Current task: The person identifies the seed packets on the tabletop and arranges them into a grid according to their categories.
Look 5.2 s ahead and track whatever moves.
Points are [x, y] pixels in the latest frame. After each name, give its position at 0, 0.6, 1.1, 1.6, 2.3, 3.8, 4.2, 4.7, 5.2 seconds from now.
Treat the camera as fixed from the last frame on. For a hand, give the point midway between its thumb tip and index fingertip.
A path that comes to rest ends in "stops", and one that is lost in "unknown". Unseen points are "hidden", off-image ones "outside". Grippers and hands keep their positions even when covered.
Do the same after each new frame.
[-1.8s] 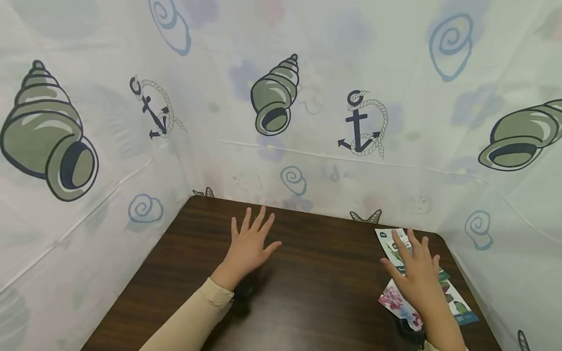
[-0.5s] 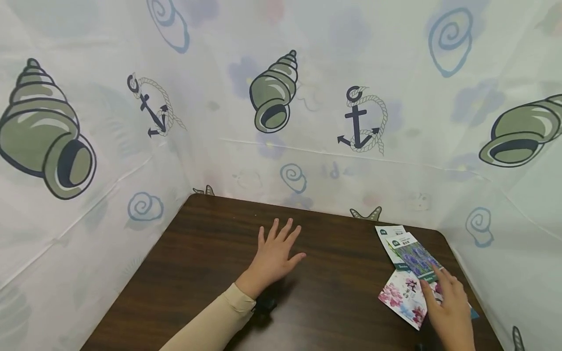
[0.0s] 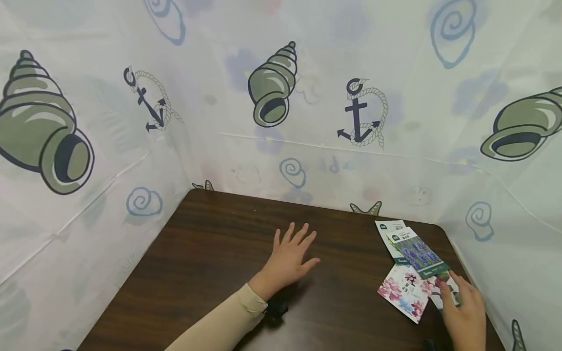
pink blossom seed packet: [407, 292] [407, 292] [407, 292] [408, 289] [408, 288] [370, 273] [360, 267] [351, 264] [346, 263]
left hand: [310, 246] [339, 267] [368, 283] [392, 298] [388, 308] [350, 289] [346, 283] [344, 280] [339, 278]
right hand: [441, 276] [432, 279] [432, 279] [430, 282] [429, 282] [422, 284] stops

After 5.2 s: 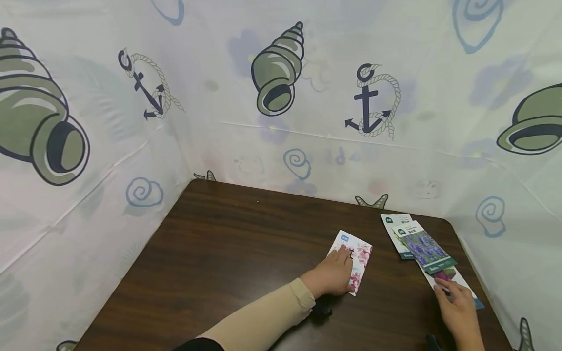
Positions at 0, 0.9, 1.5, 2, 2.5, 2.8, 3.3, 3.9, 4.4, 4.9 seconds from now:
pink blossom seed packet: [351, 259] [336, 252] [315, 237] [295, 226] [280, 219] [276, 217] stops
magenta flower seed packet: [449, 279] [449, 279] [449, 279] [449, 279] [449, 279] [449, 279] [449, 278] [439, 283] [437, 288] [426, 295]
left hand: [343, 273] [331, 265] [313, 246] [295, 233] [280, 226] stops
right hand: [429, 282] [429, 282] [429, 283] [428, 283] [428, 283] [428, 283] [428, 283] [423, 287] [417, 290] [406, 296]

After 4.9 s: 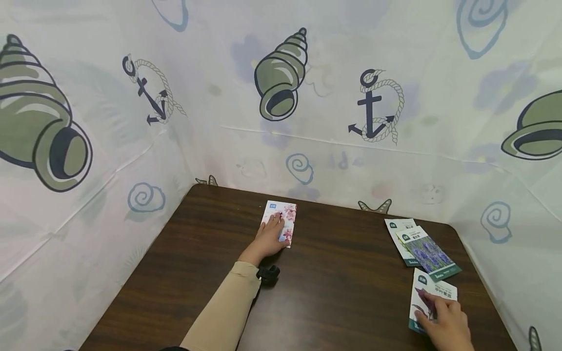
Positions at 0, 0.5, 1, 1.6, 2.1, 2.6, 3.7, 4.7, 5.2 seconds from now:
magenta flower seed packet: [432, 302] [413, 303] [396, 299] [381, 289] [367, 271] [357, 256] [346, 244] [341, 237] [341, 234]
right hand: [411, 303] [393, 303] [376, 298] [361, 289] [350, 272] [343, 258] [337, 254] stops

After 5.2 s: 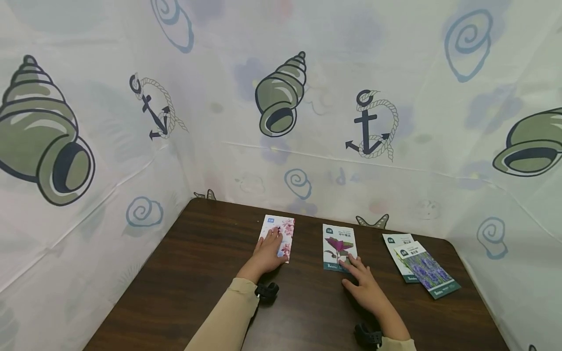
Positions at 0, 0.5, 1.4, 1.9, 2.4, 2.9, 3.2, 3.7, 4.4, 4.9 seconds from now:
purple lavender seed packet: [429, 269] [429, 269] [429, 269] [426, 266] [426, 265] [426, 266] [427, 268] [426, 272] [421, 272] [418, 275]
yellow flower seed packet: [399, 254] [399, 254] [399, 254] [399, 254] [399, 254] [401, 250] [403, 248] [416, 248] [437, 258] [432, 266]
right hand: [333, 270] [332, 268] [402, 258] [425, 264] [419, 266] [411, 274] [410, 277] [413, 278] [413, 274] [418, 277]

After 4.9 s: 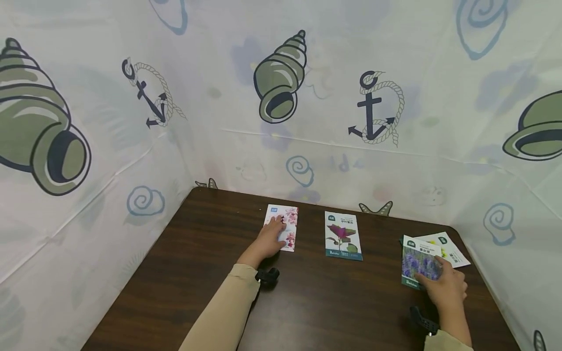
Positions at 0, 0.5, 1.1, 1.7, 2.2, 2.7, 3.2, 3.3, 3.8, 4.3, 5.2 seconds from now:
purple lavender seed packet: [421, 263] [410, 268] [403, 273] [397, 280] [392, 286] [387, 289] [380, 289] [379, 291] [370, 299] [344, 301] [312, 301]
right hand: [421, 266] [413, 263] [399, 269] [391, 276] [387, 284] [382, 286] [373, 289] [371, 291] [362, 299] [338, 300] [306, 298]

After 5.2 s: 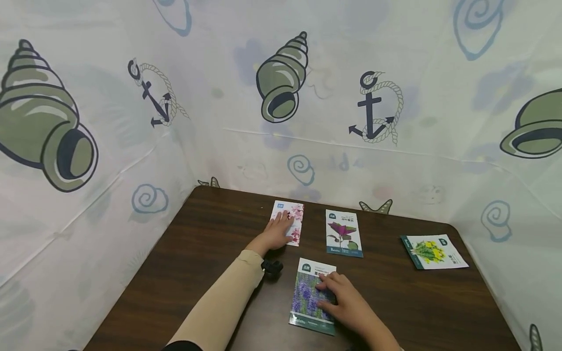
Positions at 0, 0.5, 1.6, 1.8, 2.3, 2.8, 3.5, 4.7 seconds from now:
purple lavender seed packet: [313, 296] [298, 290] [285, 278] [283, 279] [276, 286] stops
right hand: [307, 294] [294, 288] [291, 287] [289, 287] [289, 292] [298, 279] [335, 257] [427, 252]

